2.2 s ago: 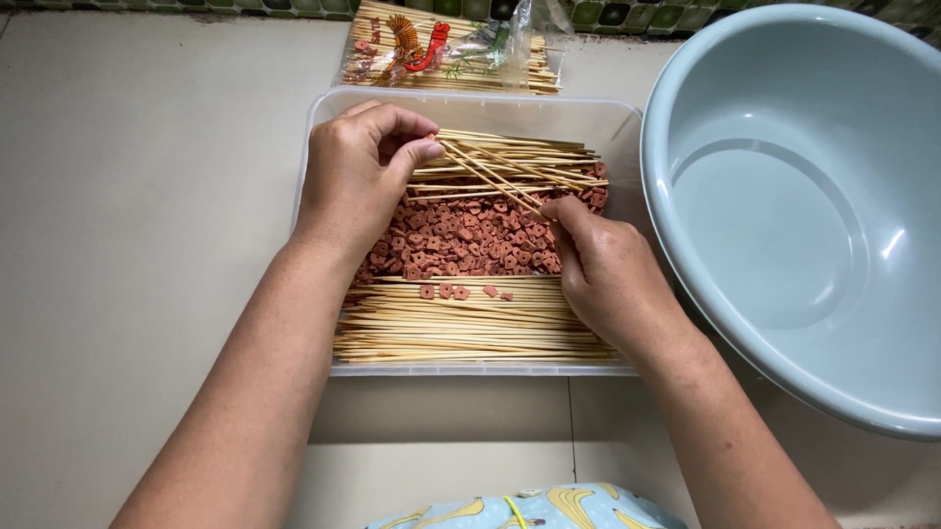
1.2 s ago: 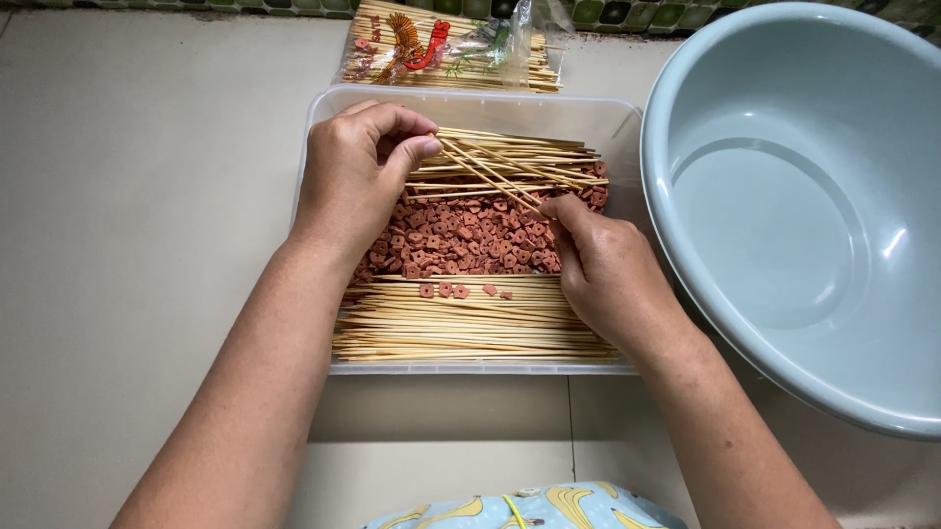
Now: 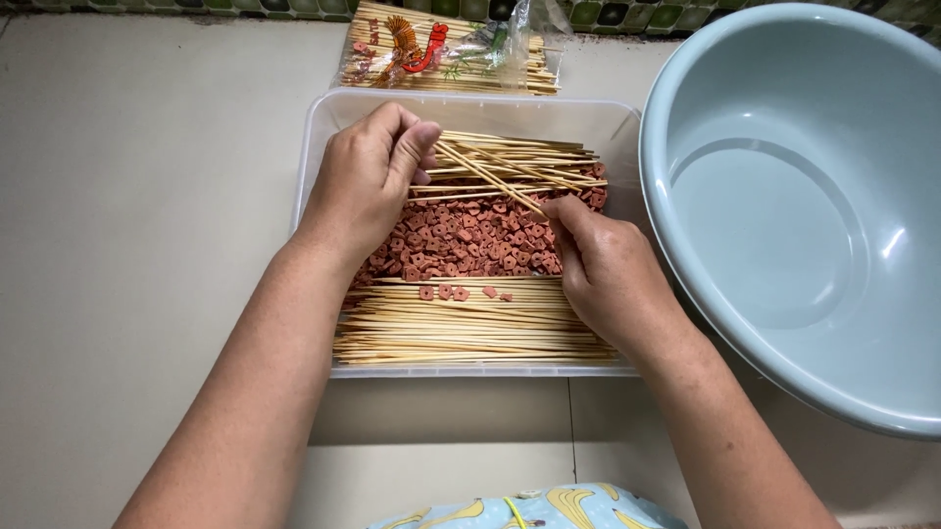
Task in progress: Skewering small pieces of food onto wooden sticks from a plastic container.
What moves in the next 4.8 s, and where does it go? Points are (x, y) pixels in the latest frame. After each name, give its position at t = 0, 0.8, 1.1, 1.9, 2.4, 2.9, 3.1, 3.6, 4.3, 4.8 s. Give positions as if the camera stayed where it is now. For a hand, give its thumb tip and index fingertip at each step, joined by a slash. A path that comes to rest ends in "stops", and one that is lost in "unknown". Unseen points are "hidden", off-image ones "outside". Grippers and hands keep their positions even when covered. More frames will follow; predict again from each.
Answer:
wooden skewer: (490, 178) (472, 181) stops
small reddish food ring: (417, 126) (400, 111) stops
left hand: (428, 124)/(429, 155) (425, 112)/(420, 188) (422, 111)/(421, 188) (419, 111)/(422, 186) (420, 110)/(421, 187) (419, 107)/(420, 188) (420, 110)/(412, 184) stops

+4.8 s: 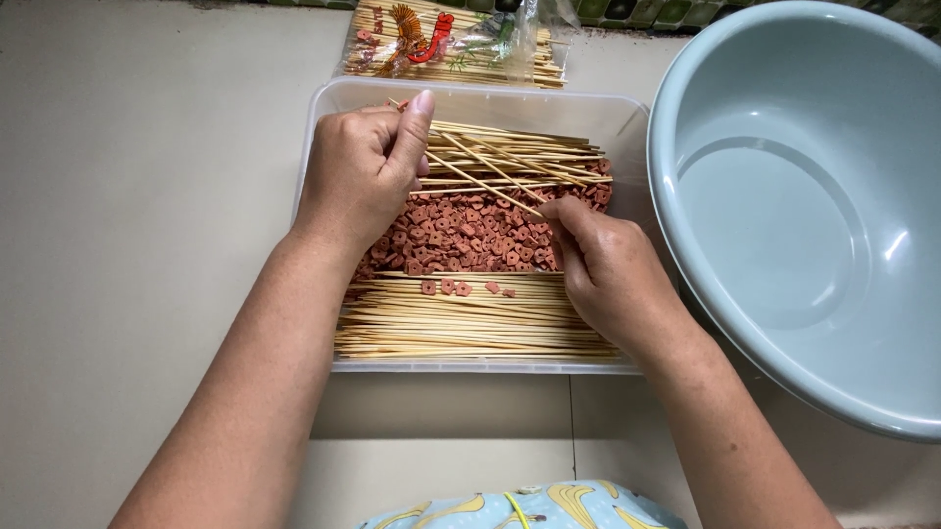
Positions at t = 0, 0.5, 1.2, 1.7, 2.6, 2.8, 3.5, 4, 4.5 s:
wooden skewer: (473, 179) (474, 179) (474, 179) (474, 180) (473, 178) (484, 176) (495, 174) (492, 175) (486, 181)
small reddish food ring: (401, 106) (401, 107) (401, 105) (402, 107) (401, 106) (408, 114) (429, 140) (420, 136) (420, 145)
left hand: (425, 104)/(417, 180) (425, 105)/(417, 181) (423, 103)/(416, 179) (425, 106)/(419, 180) (423, 107)/(415, 180) (424, 106)/(417, 160) (416, 125)/(433, 116) (409, 111)/(420, 112) (408, 117)/(412, 102)
right hand: (558, 240)/(540, 222) (557, 240)/(543, 225) (559, 240)/(540, 222) (555, 239)/(540, 227) (560, 239)/(543, 221) (558, 239)/(542, 218) (563, 232)/(553, 208) (563, 223)/(556, 208) (564, 230)/(539, 204)

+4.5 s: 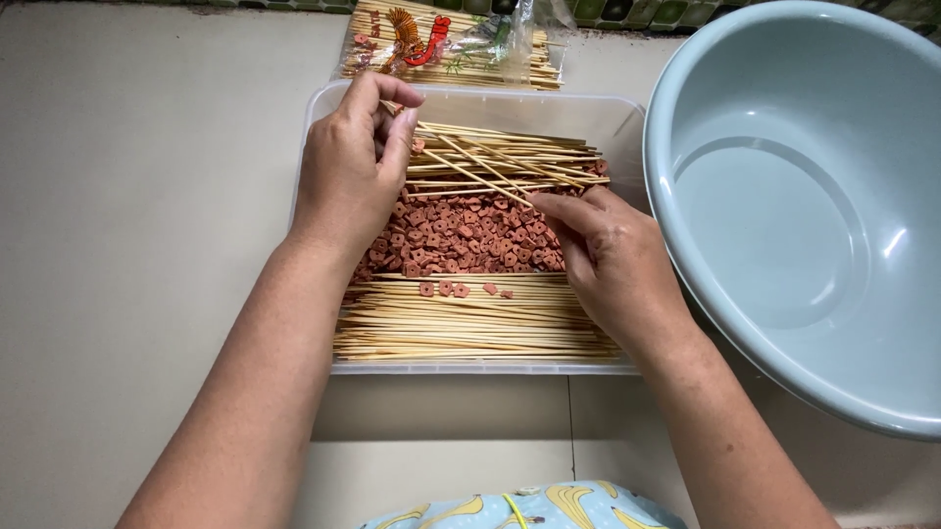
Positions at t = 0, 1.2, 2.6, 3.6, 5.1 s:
left hand: (406, 117)/(410, 103) (426, 134)/(441, 139) (427, 153)/(433, 145) (486, 276)/(484, 255) (487, 272)/(502, 261)
right hand: (562, 229)/(537, 204) (568, 224)/(557, 188) (555, 235)/(550, 190) (522, 314)/(511, 306) (522, 286)/(510, 279)

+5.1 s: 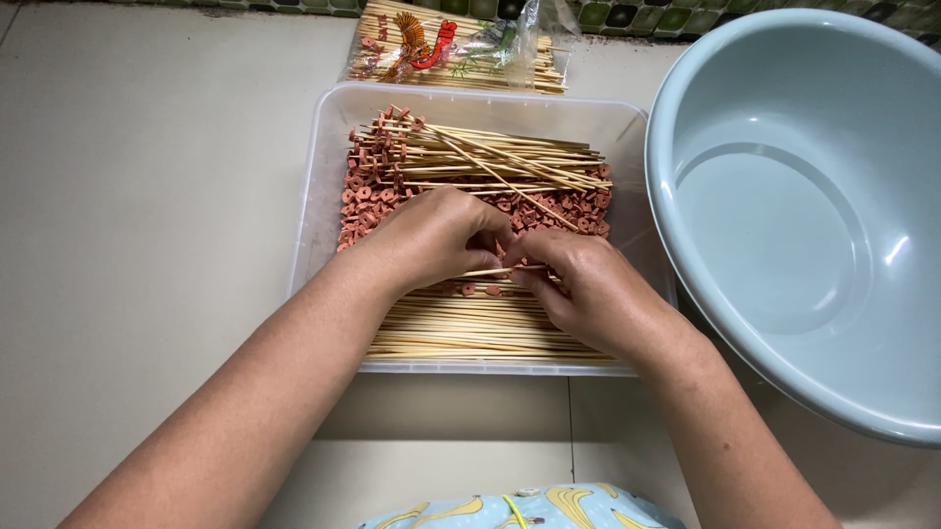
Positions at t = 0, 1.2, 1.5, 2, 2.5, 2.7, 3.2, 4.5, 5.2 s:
wooden skewer: (497, 270) (490, 178) (490, 175) (495, 171) (498, 172) (496, 172) (498, 172) (506, 176) (508, 178)
small reddish food ring: hidden hidden hidden (436, 111) (442, 117) (443, 117) (444, 120) (457, 132) (458, 129)
left hand: (490, 269)/(506, 258) (425, 112)/(438, 98) (432, 117)/(444, 105) (423, 113)/(435, 101) (429, 118)/(439, 104) (430, 118)/(440, 103) (431, 120)/(439, 101) (447, 135)/(452, 120) (451, 139)/(449, 126)
right hand: (526, 283)/(514, 275) (561, 244)/(534, 202) (562, 244)/(535, 201) stops

